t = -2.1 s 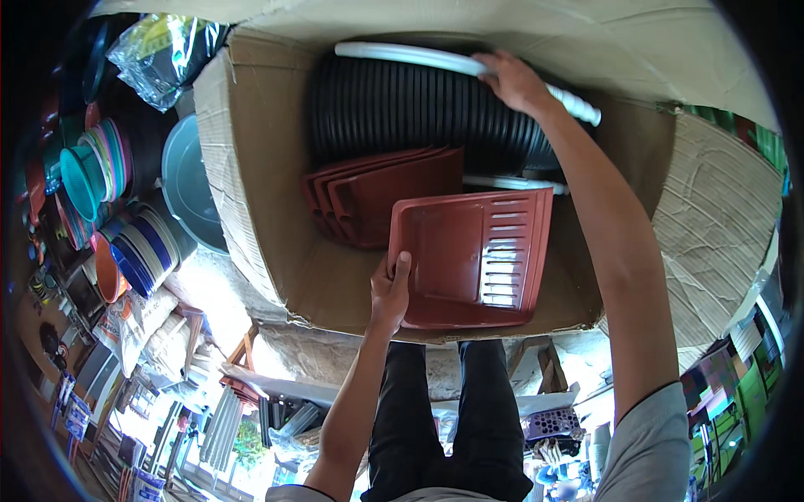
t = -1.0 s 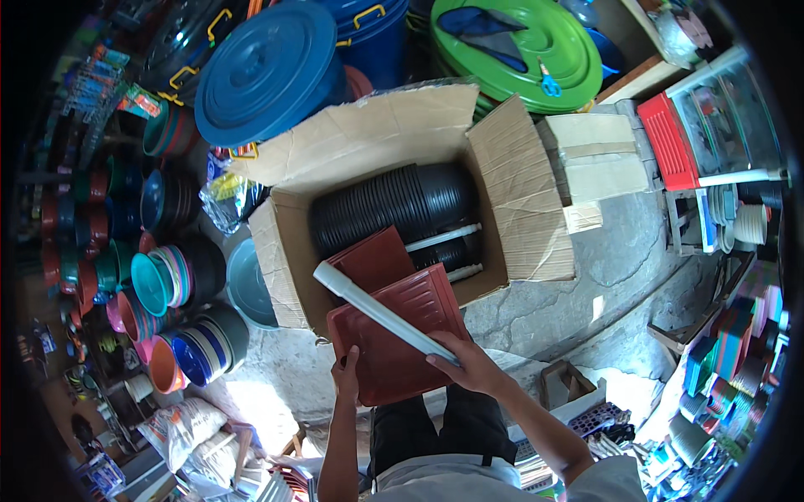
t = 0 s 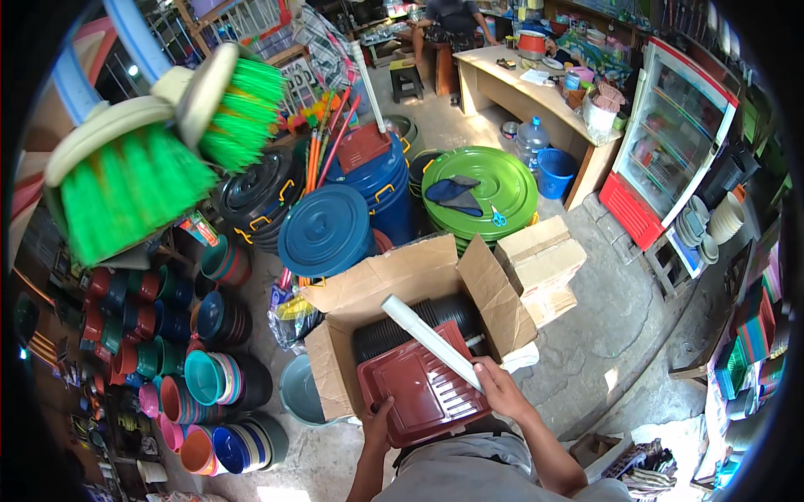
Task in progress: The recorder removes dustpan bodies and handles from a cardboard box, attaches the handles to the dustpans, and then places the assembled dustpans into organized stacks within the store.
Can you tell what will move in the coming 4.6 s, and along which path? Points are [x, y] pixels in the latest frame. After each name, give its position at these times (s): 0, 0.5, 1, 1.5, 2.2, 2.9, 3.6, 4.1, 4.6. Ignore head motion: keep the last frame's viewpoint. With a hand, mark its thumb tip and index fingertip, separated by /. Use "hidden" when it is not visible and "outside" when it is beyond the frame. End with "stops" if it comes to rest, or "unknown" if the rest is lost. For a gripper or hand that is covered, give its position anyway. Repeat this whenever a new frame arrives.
red-brown plastic dustpan body: [422, 385] [393, 384] [406, 389] [442, 365] [405, 380] [382, 386] [387, 394] [419, 408] [421, 407]
white plastic dustpan handle: [437, 345] [498, 333] [514, 398] [488, 355] [526, 422] [521, 429] [516, 403] [536, 404] [404, 359]
left hand: [392, 401]/[385, 395] [358, 402]/[357, 394] [378, 410]/[370, 396] [423, 389]/[406, 377] [408, 409]/[372, 385] [403, 423]/[384, 392] [407, 421]/[380, 397] [422, 426]/[403, 402] [403, 409]/[388, 405]
right hand: [479, 369]/[471, 364] [509, 345]/[482, 349] [571, 369]/[545, 363] [520, 387]/[517, 365] [512, 434]/[492, 413] [484, 443]/[467, 415] [461, 423]/[475, 401] [464, 432]/[483, 410] [464, 432]/[460, 426]

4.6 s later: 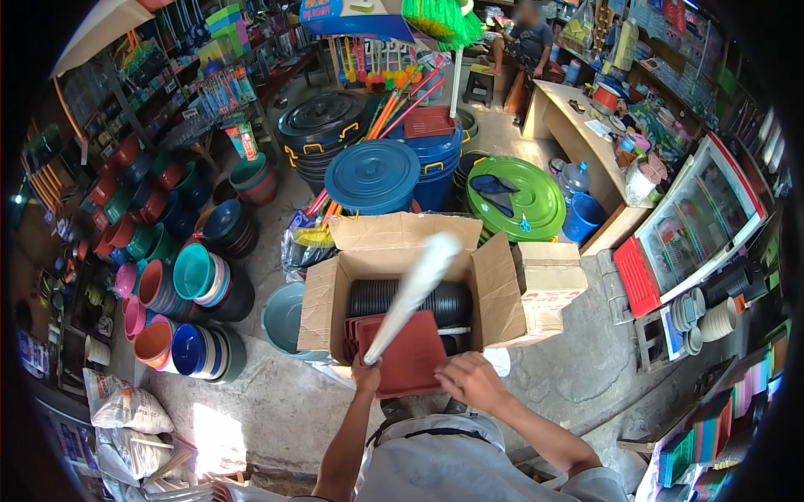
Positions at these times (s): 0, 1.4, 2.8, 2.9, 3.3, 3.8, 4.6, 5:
red-brown plastic dustpan body: [404, 354] [426, 339] [417, 338] [432, 344] [414, 339] [410, 347] [441, 346] [440, 336]
white plastic dustpan handle: [407, 304] [244, 412] [237, 402] [237, 395] [229, 387] [265, 269] [414, 229] [432, 229]
left hand: [382, 358]/[368, 350] [375, 349]/[373, 345] [374, 352]/[369, 352] [383, 353]/[379, 353] [367, 352]/[362, 354] [363, 360]/[350, 343] [379, 365]/[384, 368] [376, 366]/[376, 349]
right hand: [444, 381]/[443, 374] [476, 339]/[476, 334] [438, 337]/[449, 298] [432, 343]/[438, 304] [405, 389]/[404, 354] [422, 390]/[414, 379] [500, 322]/[482, 315] [507, 321]/[479, 312]

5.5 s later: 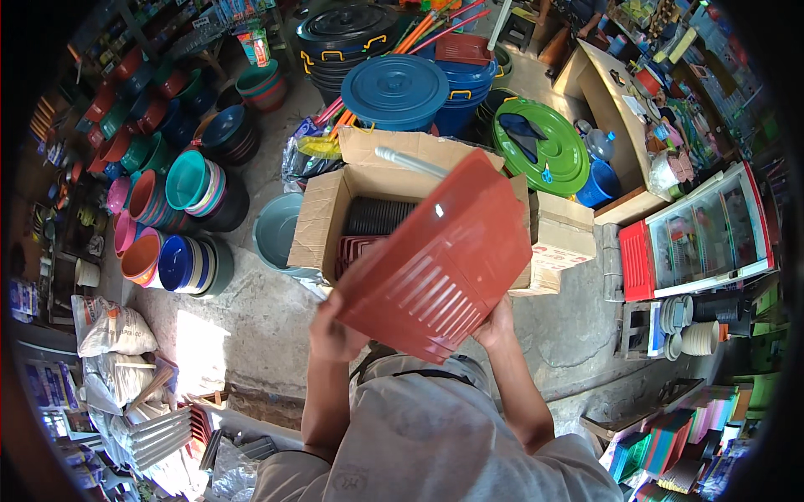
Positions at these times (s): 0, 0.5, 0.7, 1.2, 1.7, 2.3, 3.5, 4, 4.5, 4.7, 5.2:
red-brown plastic dustpan body: [438, 261] [413, 256] [414, 257] [382, 282] [391, 313] [314, 335] [186, 322] [162, 311] [129, 335] [125, 356] [128, 395]
white plastic dustpan handle: [417, 164] [428, 156] [432, 153] [442, 145] [272, 219] [212, 392] [181, 391] [153, 353] [132, 373] [133, 393] [145, 432]
left hand: [333, 293]/[379, 248] [279, 290]/[314, 241] [329, 279]/[310, 255] [331, 267]/[322, 246] [350, 311]/[339, 304] [285, 363]/[268, 356] [181, 348]/[180, 350] [156, 336]/[155, 337] [125, 354]/[126, 358] [119, 372]/[123, 378] [125, 403]/[131, 409]
right hand: [493, 276]/[470, 270] [493, 275]/[468, 267] [493, 277]/[466, 265] [419, 314]/[432, 316] [400, 360]/[406, 352] [353, 306]/[354, 286] [199, 289]/[197, 285] [171, 283]/[172, 280] [133, 307]/[135, 304] [127, 331]/[129, 330] [122, 371]/[124, 373]

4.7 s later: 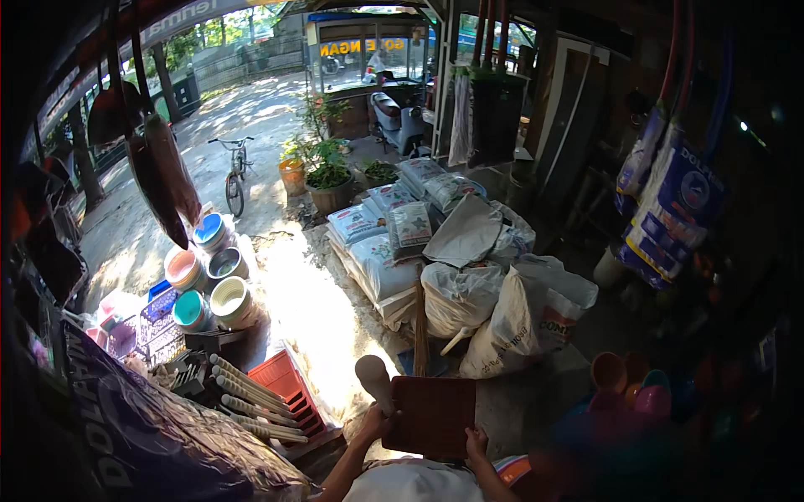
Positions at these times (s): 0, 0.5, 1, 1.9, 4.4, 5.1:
red-brown plastic dustpan body: [430, 417] [398, 354] [329, 363] [309, 345] hidden hidden
white plastic dustpan handle: [379, 387] [332, 344] [343, 414] [314, 311] hidden hidden
left hand: [402, 413]/[396, 403] [374, 362]/[363, 363] [320, 385]/[315, 386] [301, 371]/[291, 375] [418, 399]/[414, 400] [445, 456]/[443, 456]
right hand: [467, 429]/[470, 425] [443, 353]/[442, 349] [371, 344]/[367, 341] [311, 329]/[311, 330] [348, 418]/[350, 416] [399, 457]/[395, 455]

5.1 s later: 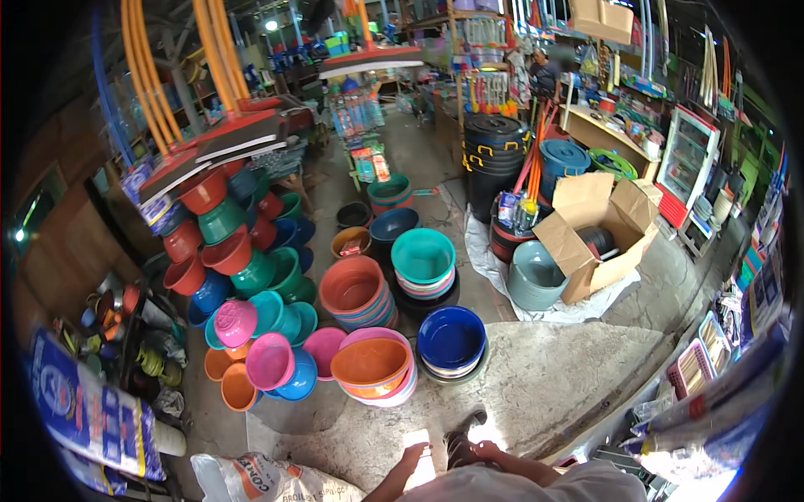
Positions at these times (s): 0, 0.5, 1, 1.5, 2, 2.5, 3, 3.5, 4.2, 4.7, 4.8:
red-brown plastic dustpan body: hidden [598, 260] [598, 260] [598, 260] [598, 260] [598, 260] [598, 260] [598, 260] [588, 278] [593, 273] [594, 266]
left hand: [431, 442]/[431, 442] [475, 381]/[476, 381] [539, 342]/[539, 346] [574, 316]/[571, 322] [614, 287]/[612, 291] [631, 274]/[629, 279] [638, 253]/[637, 259] [608, 275]/[606, 282] [587, 288]/[579, 294] [589, 276]/[583, 285] [590, 271]/[586, 279]
right hand: [471, 451]/[474, 453] [515, 393]/[514, 397] [542, 398]/[537, 405] [587, 345]/[583, 351] [625, 313]/[621, 319] [627, 339]/[623, 347] [655, 324]/[654, 327] [641, 266]/[640, 270] [614, 267]/[612, 270] stops

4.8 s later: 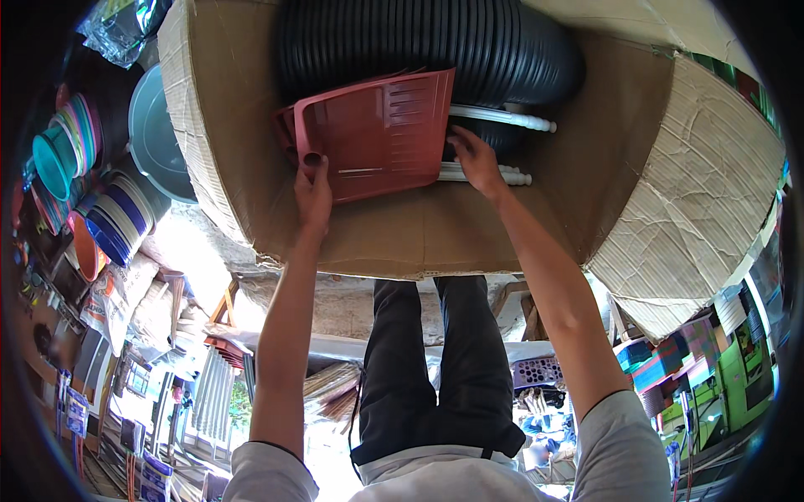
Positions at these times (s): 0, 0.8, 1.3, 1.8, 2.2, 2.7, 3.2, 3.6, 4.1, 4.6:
red-brown plastic dustpan body: [373, 136] [379, 97] [293, 183] [270, 357] [335, 449] outside outside [465, 463] outside outside
white plastic dustpan handle: [452, 177] [454, 185] [476, 261] [504, 350] outside outside hidden outside outside hidden
left hand: [325, 158]/[319, 155] [300, 160]/[295, 151] [234, 269]/[223, 229] [206, 375]/[210, 327] [238, 435]/[230, 398] outside outside [370, 483]/[340, 438] [257, 501]/[220, 462] [219, 486]/[191, 445]
right hand: [457, 144]/[455, 130] [461, 185]/[458, 179] [463, 255]/[476, 238] [490, 366]/[497, 342] [477, 476]/[496, 463] outside unknown

